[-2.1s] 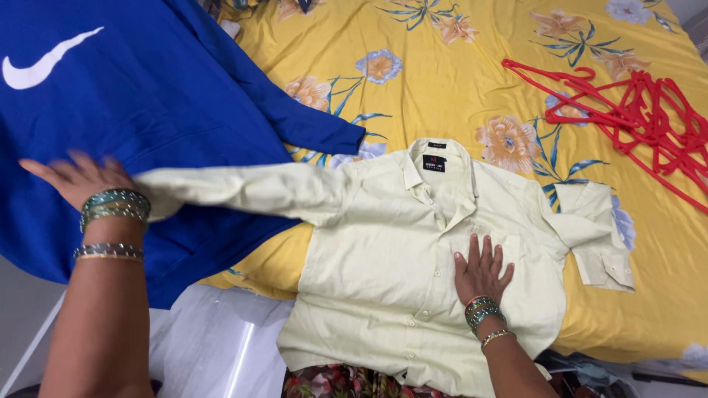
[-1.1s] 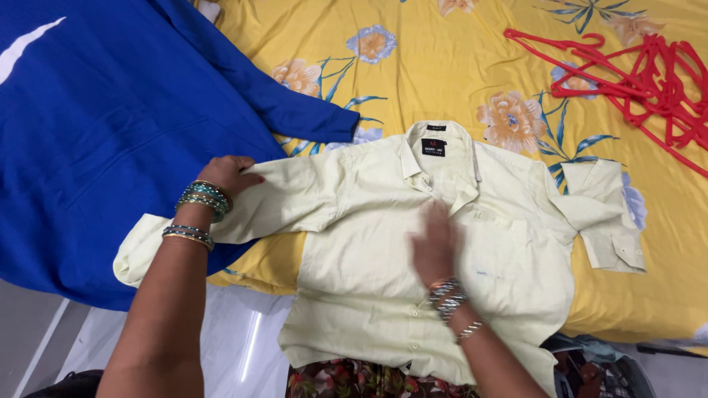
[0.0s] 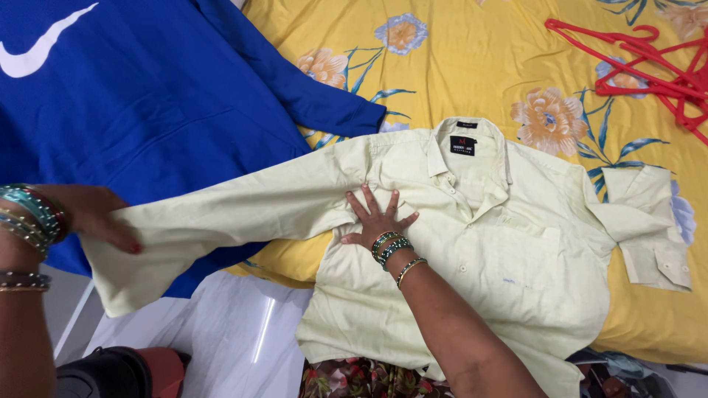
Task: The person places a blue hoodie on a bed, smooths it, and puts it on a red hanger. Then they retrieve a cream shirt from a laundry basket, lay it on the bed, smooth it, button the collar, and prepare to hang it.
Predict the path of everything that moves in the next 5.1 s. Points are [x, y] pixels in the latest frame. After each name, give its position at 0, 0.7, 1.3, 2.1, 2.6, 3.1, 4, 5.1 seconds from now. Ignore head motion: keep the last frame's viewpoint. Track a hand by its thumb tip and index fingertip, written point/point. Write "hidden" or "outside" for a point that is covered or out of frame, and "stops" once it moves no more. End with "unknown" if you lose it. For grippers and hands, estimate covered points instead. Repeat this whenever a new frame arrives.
cream long-sleeved shirt: [459, 249] [462, 254] [462, 254] [444, 257] [432, 257] [427, 257] [429, 247] [429, 247]
left hand: [135, 241]/[135, 219] [394, 234]/[388, 202] [402, 225]/[379, 196] [401, 224]/[386, 198] [403, 224]/[389, 197] [402, 224]/[387, 197] [397, 220]/[385, 193] [525, 240]/[529, 207]
right hand: [338, 242]/[348, 193] [351, 229]/[362, 193] [548, 262]/[550, 252] [616, 275]/[673, 259] outside outside [487, 210]/[500, 190] [537, 176]/[561, 159]

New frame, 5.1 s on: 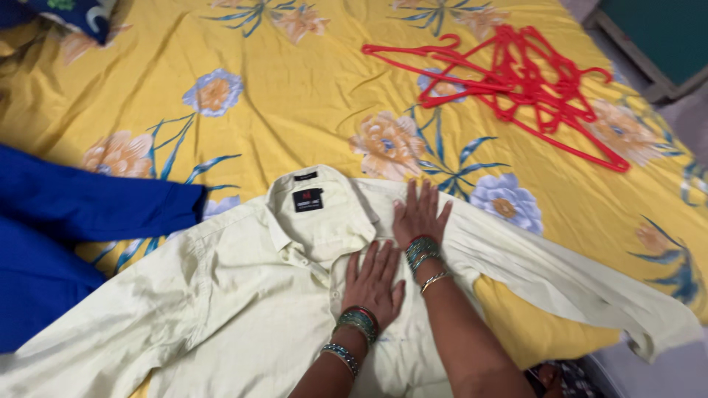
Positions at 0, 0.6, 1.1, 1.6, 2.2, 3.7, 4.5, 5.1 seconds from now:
red plastic hanger: [473, 75] [473, 75] [473, 75] [463, 67] [453, 84] outside outside outside
left hand: [402, 281]/[395, 244] [414, 236]/[403, 201] [415, 191]/[404, 165] [415, 192]/[404, 169] [411, 189]/[400, 166] outside outside outside
right hand: [399, 202]/[415, 178] [388, 155]/[414, 129] [404, 126]/[433, 88] [408, 137]/[426, 96] [413, 141]/[435, 132] outside outside outside

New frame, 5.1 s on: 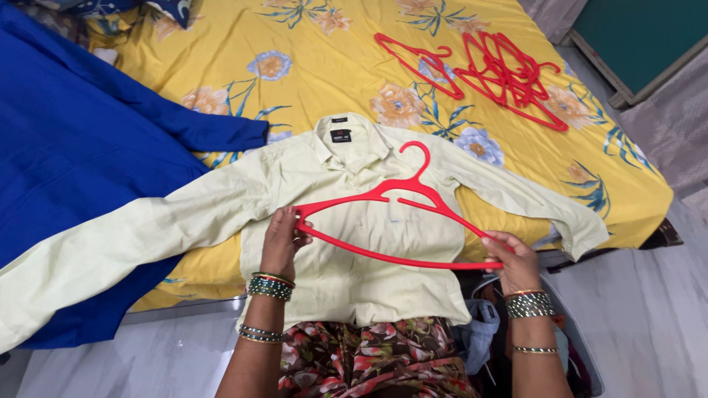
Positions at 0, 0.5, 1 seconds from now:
red plastic hanger: [398, 221] [401, 217] [383, 242]
left hand: [291, 210]/[301, 212] [285, 215]/[294, 204] [358, 227]/[349, 233]
right hand: [487, 241]/[488, 235] [484, 238]/[487, 233] [470, 239]/[474, 230]

